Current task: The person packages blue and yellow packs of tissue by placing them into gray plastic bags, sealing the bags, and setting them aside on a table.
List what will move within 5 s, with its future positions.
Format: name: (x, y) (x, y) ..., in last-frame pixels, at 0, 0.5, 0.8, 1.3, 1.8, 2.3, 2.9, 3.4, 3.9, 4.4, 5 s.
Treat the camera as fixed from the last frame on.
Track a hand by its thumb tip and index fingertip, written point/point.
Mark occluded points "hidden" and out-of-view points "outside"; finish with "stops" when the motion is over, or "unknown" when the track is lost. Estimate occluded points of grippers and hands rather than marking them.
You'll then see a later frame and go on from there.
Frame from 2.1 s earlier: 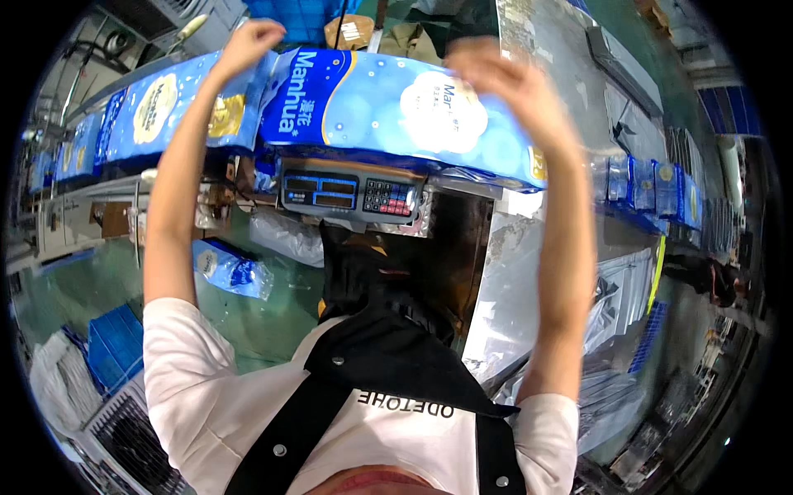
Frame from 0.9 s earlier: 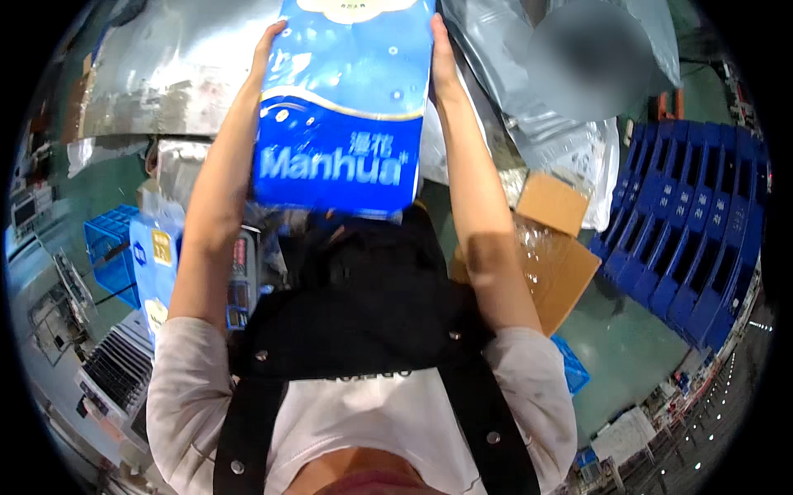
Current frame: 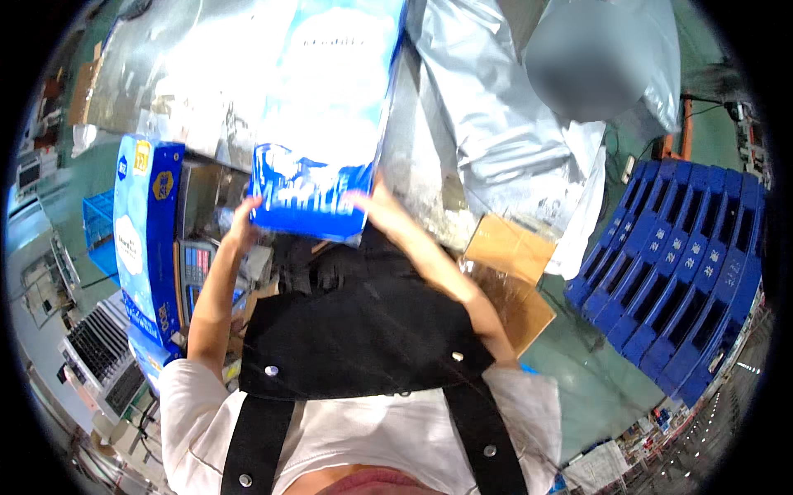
blue Manhua tissue pack: (328, 105) (275, 62) (261, 29) (268, 10) (394, 62) (416, 133) (384, 164) (394, 181) (383, 174) hidden hidden
gray plastic mailer bag: (496, 111) (458, 67) (480, 24) outside outside outside outside (450, 2) outside (387, 65) (367, 55)
left hand: (256, 198)/(266, 198) (241, 144)/(242, 132) (245, 28)/(249, 29) (221, 47)/(246, 50) (319, 61)/(340, 65) (370, 40)/(379, 27) outside (363, 49)/(367, 33) (329, 109)/(347, 122) (332, 237)/(324, 235) (308, 198)/(309, 209)
right hand: (341, 199)/(363, 165) outside outside (320, 30)/(342, 23) (464, 98)/(481, 83) outside/(467, 1) (442, 4)/outside (490, 85)/(491, 75) (470, 142)/(458, 137) (421, 254)/(431, 254) (409, 219)/(426, 238)

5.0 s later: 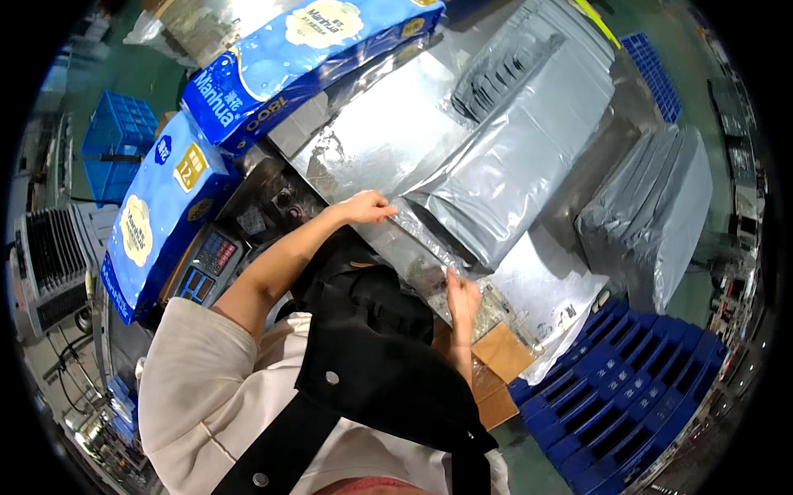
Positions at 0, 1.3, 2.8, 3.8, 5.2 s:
gray plastic mailer bag: (511, 155) (460, 203) (557, 186) (688, 235) (688, 235)
blue Manhua tissue pack: (310, 49) (310, 49) (310, 49) (310, 49) outside
left hand: (396, 212)/(381, 219) (384, 183)/(378, 187) (533, 116)/(530, 115) (592, 105)/(588, 72) unknown
right hand: (454, 271)/(455, 290) (438, 369)/(442, 361) (615, 236)/(622, 213) (683, 354)/(683, 377) outside

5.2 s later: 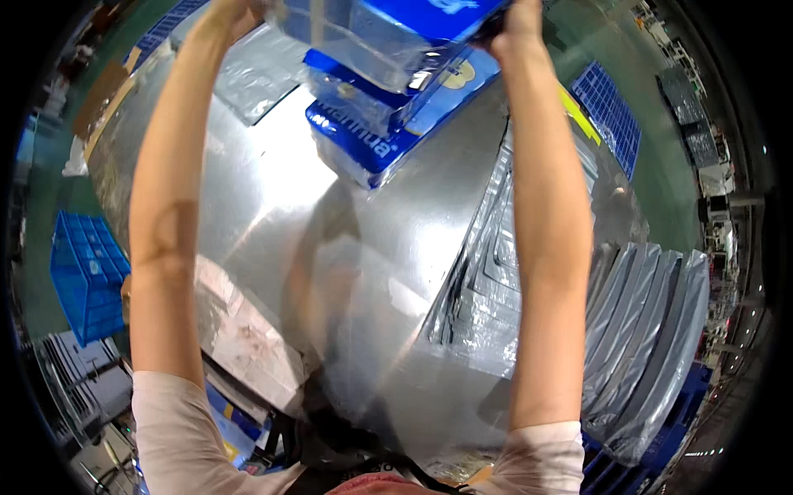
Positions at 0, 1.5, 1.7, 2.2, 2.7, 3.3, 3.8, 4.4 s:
blue Manhua tissue pack: (233, 427) (222, 430) (285, 470) (445, 425) (491, 476) (472, 391) (486, 394) (461, 426)
gray plastic mailer bag: hidden hidden hidden hidden hidden (477, 226) (468, 272) (511, 269)
left hand: outside (176, 337)/(177, 318) (231, 341)/(236, 321) (439, 367)/(434, 334) (389, 451)/(385, 432) (439, 238)/(422, 226) (417, 286)/(412, 246) (447, 278)/(456, 266)
right hand: outside (264, 445)/(276, 405) (294, 424)/(291, 403) (525, 391)/(513, 367) (429, 453)/(444, 433) (538, 278)/(559, 262) (571, 293)/(569, 294) (517, 329)/(513, 329)

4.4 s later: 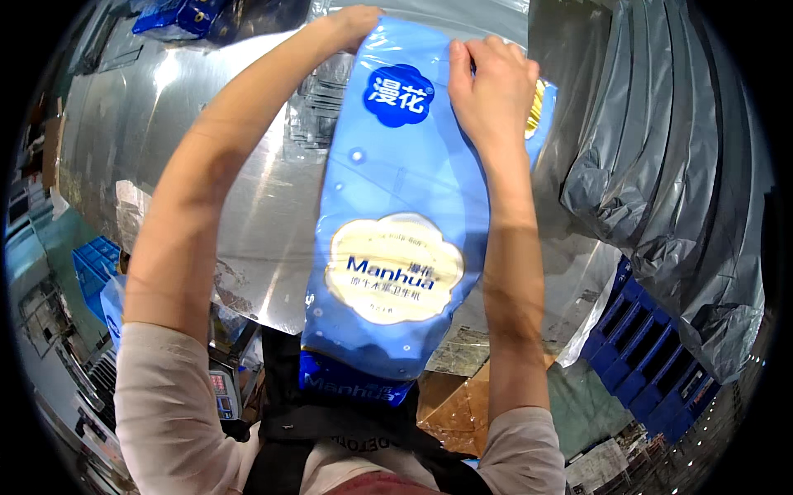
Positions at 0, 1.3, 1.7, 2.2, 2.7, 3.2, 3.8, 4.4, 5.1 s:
blue Manhua tissue pack: (406, 235) (389, 209) hidden hidden hidden hidden hidden hidden hidden
gray plastic mailer bag: (452, 17) (430, 59) (402, 193) (382, 252) (375, 274) (366, 284) (365, 275) (357, 291) (384, 229)
left hand: (377, 54)/(387, 39) (326, 106)/(323, 105) (323, 338)/(327, 319) (301, 313)/(296, 322) (302, 313)/(291, 310) (291, 303)/(287, 302) (286, 297)/(284, 293) (255, 297)/(249, 281) (302, 245)/(305, 230)
right hand: (455, 52)/(462, 66) (495, 135)/(494, 139) (387, 344)/(398, 327) (369, 328)/(385, 330) (346, 326)/(348, 316) (381, 366)/(382, 364) (339, 323)/(340, 319) (439, 387)/(441, 376) (447, 271)/(449, 265)

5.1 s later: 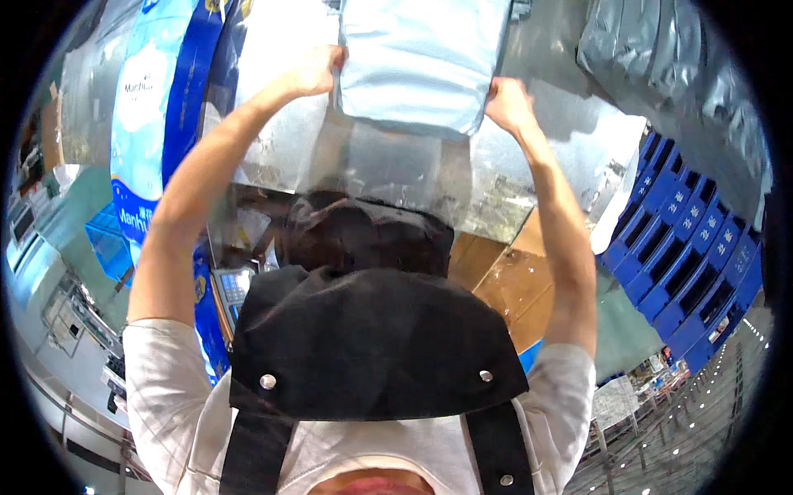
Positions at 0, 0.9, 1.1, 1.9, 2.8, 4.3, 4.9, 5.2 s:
blue Manhua tissue pack: (157, 99) (157, 99) (157, 99) (159, 84) (428, 34) (412, 43) (410, 28) (389, 177)
gray plastic mailer bag: hidden hidden hidden hidden hidden hidden outside (414, 44)

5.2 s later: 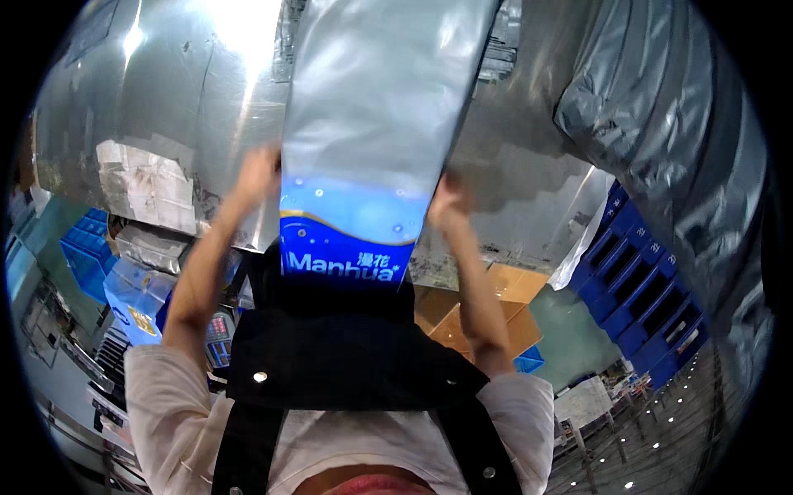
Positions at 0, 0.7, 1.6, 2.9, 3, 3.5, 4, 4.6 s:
gray plastic mailer bag: (378, 93) (377, 128) (368, 149) (366, 173) (362, 176) (366, 167) (385, 119) (390, 105)
left hand: (291, 172)/(289, 153) (291, 202)/(287, 204) (284, 199)/(286, 205) (302, 198)/(333, 180) (281, 197)/(320, 188) (280, 200)/(293, 193) (291, 115)/(296, 116) (328, 102)/(296, 87)
right hand: (432, 185)/(435, 178) (433, 207)/(442, 206) (331, 210)/(335, 206) (439, 200)/(398, 193) (437, 207)/(401, 200) (449, 224)/(444, 220) (450, 118)/(445, 114) (449, 119)/(451, 114)

